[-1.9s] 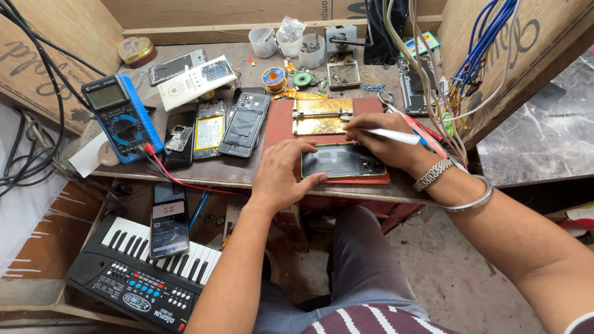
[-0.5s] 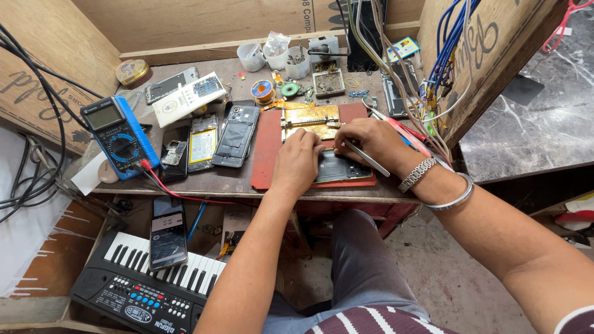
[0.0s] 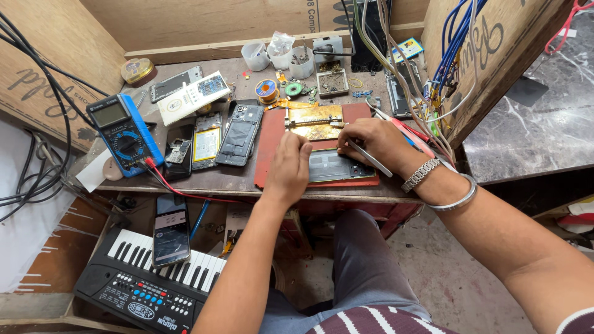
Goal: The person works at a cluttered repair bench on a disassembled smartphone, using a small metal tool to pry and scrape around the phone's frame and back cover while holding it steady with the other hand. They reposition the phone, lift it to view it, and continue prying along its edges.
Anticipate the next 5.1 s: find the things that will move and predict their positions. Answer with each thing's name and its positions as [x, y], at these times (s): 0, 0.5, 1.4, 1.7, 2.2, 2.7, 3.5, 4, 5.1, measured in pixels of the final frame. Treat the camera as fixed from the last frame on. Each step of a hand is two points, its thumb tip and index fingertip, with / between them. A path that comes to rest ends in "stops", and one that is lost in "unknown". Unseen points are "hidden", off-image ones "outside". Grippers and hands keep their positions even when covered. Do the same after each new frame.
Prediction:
black phone back cover with green rim: [334, 165] [333, 163] [329, 165] [327, 163] [326, 163] [324, 164] stops
slim metal scalpel tool: [368, 157] [373, 146] [359, 149] [356, 147] [353, 146] [348, 142] [351, 142] [348, 146] [343, 141]
left hand: [311, 141]/[308, 145] [333, 209]/[329, 190] [311, 181]/[294, 141] [310, 180]/[293, 144] [309, 179]/[293, 148] [307, 180]/[290, 148] [305, 179]/[289, 149] [305, 180]/[288, 155] [304, 179]/[285, 160]
right hand: [340, 150]/[344, 146] [340, 142]/[335, 134] [338, 156]/[338, 150] [333, 155]/[337, 151] [327, 153]/[332, 149] [323, 152]/[325, 148] [327, 152]/[331, 147] [322, 154]/[330, 149] [318, 152]/[321, 146]

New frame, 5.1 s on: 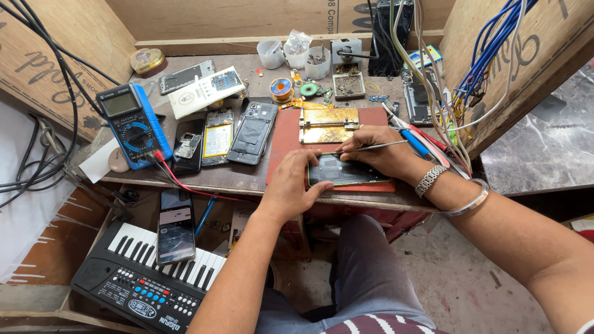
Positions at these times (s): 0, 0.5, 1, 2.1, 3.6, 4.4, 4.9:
slim metal scalpel tool: [371, 148] [373, 138] [379, 140] [388, 143] [387, 145] [401, 147] [389, 163]
left hand: [330, 186]/[312, 164] [331, 185]/[311, 164] [331, 186]/[312, 164] [350, 155]/[343, 151] [327, 153]/[326, 152] [355, 236]/[352, 231] [349, 195]/[345, 194]
right hand: [344, 158]/[348, 152] [346, 153]/[347, 149] [352, 152]/[356, 148] [360, 152]/[362, 144] [359, 155]/[361, 147] [366, 167]/[370, 156] [367, 190]/[372, 182]

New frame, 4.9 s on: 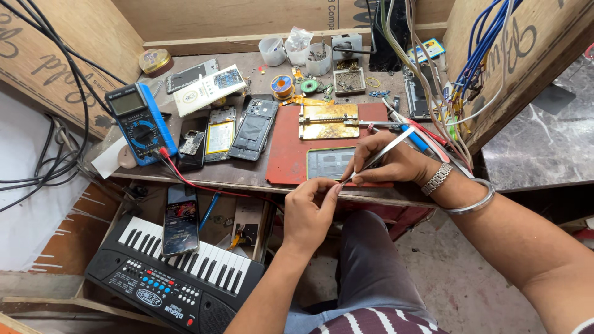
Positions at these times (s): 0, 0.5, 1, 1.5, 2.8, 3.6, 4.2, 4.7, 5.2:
slim metal scalpel tool: [379, 155] [382, 137] [372, 138] [366, 138] [380, 123] [368, 132] [349, 129] [349, 133] [348, 134]
left hand: [338, 186]/[335, 185] [344, 214]/[334, 222] [325, 195]/[319, 179] [317, 182]/[306, 163] [315, 181]/[305, 164] [307, 192]/[300, 196] [311, 184]/[302, 179] stops
right hand: [358, 182]/[362, 174] [356, 154]/[361, 148] [344, 149]/[347, 144] [337, 149]/[341, 146] [343, 136]/[347, 131] [339, 153]/[343, 146] [325, 146]/[329, 142] [324, 150]/[330, 145] [322, 150]/[328, 144]

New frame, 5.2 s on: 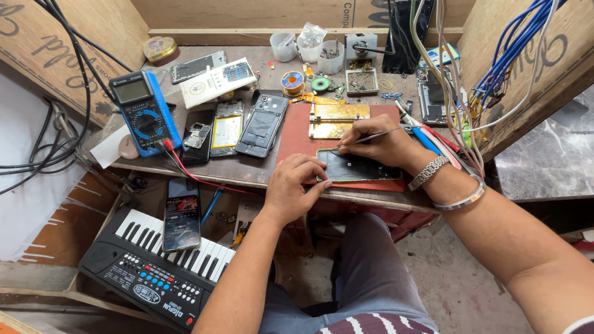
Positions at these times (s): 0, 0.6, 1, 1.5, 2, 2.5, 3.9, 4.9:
black phone back cover with green rim: [358, 166] [358, 166] [357, 165] [358, 166] [360, 169] [360, 169] [367, 177] [347, 174]
slim metal scalpel tool: [371, 136] [370, 135] [372, 136] [381, 131] [385, 168] [377, 259] [453, 191] [447, 192]
left hand: [328, 184]/[320, 179] [328, 183]/[320, 180] [327, 183]/[319, 179] [327, 183]/[319, 178] [321, 189]/[319, 171] [318, 259]/[313, 257] [354, 192]/[353, 145] [330, 195]/[330, 151]
right hand: [343, 151]/[349, 146] [342, 151]/[347, 146] [343, 151]/[346, 146] [347, 142]/[352, 138] [349, 179]/[352, 176] [343, 271]/[348, 263] [421, 178]/[429, 167] [414, 183]/[421, 170]

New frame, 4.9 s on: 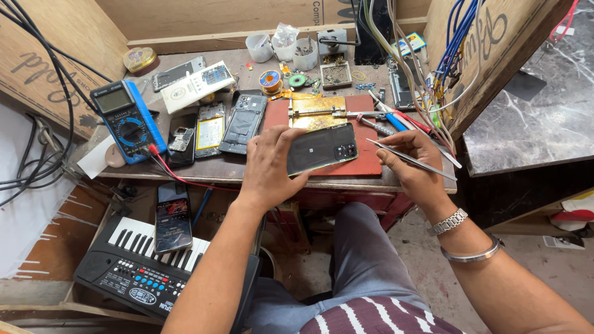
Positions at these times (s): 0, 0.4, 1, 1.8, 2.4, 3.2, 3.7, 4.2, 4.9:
black phone back cover with green rim: [318, 150] [318, 152] [312, 155] [313, 165] [383, 133] [318, 143] [313, 156] [319, 190] [323, 159]
slim metal scalpel tool: [411, 160] [411, 161] [409, 160] [380, 185] [433, 147] [341, 167] [348, 182] [353, 184] [343, 145]
left hand: [306, 172]/[300, 130] [307, 175]/[299, 132] [314, 177]/[292, 153] [326, 190]/[279, 182] [310, 190]/[277, 159] [301, 184]/[258, 150] [284, 218]/[248, 161] [285, 212]/[252, 161] [287, 202]/[256, 159]
right hand: [381, 154]/[388, 143] [381, 155]/[386, 143] [379, 155]/[385, 142] [351, 181]/[355, 164] [397, 137]/[410, 126] [322, 149]/[325, 149] [331, 165]/[329, 163] [330, 181]/[333, 176] [320, 147]/[327, 138]

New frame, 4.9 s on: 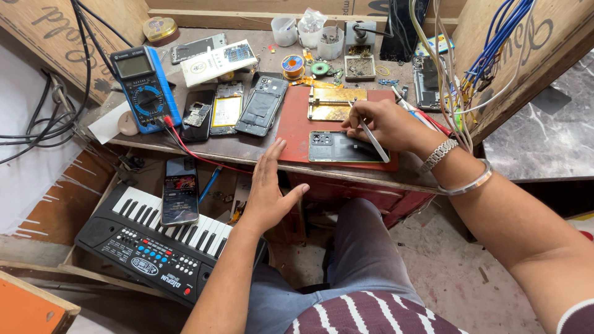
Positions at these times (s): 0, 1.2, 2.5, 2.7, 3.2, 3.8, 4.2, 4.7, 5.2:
black phone back cover with green rim: [349, 148] [340, 128] [339, 119] stops
slim metal scalpel tool: [370, 135] [353, 131] [371, 100] [370, 102] [371, 101] [355, 107] stops
left hand: [306, 187]/[281, 140] [317, 145]/[299, 126] [315, 135]/[309, 129] [316, 136]/[309, 130] [316, 136]/[309, 131] stops
right hand: [347, 135]/[355, 127] [327, 139]/[326, 134] [343, 112]/[344, 108] [345, 112]/[346, 109] [346, 112]/[348, 109] [328, 113]/[333, 111] [328, 115]/[336, 112] [329, 114]/[333, 113] [327, 113]/[330, 112]

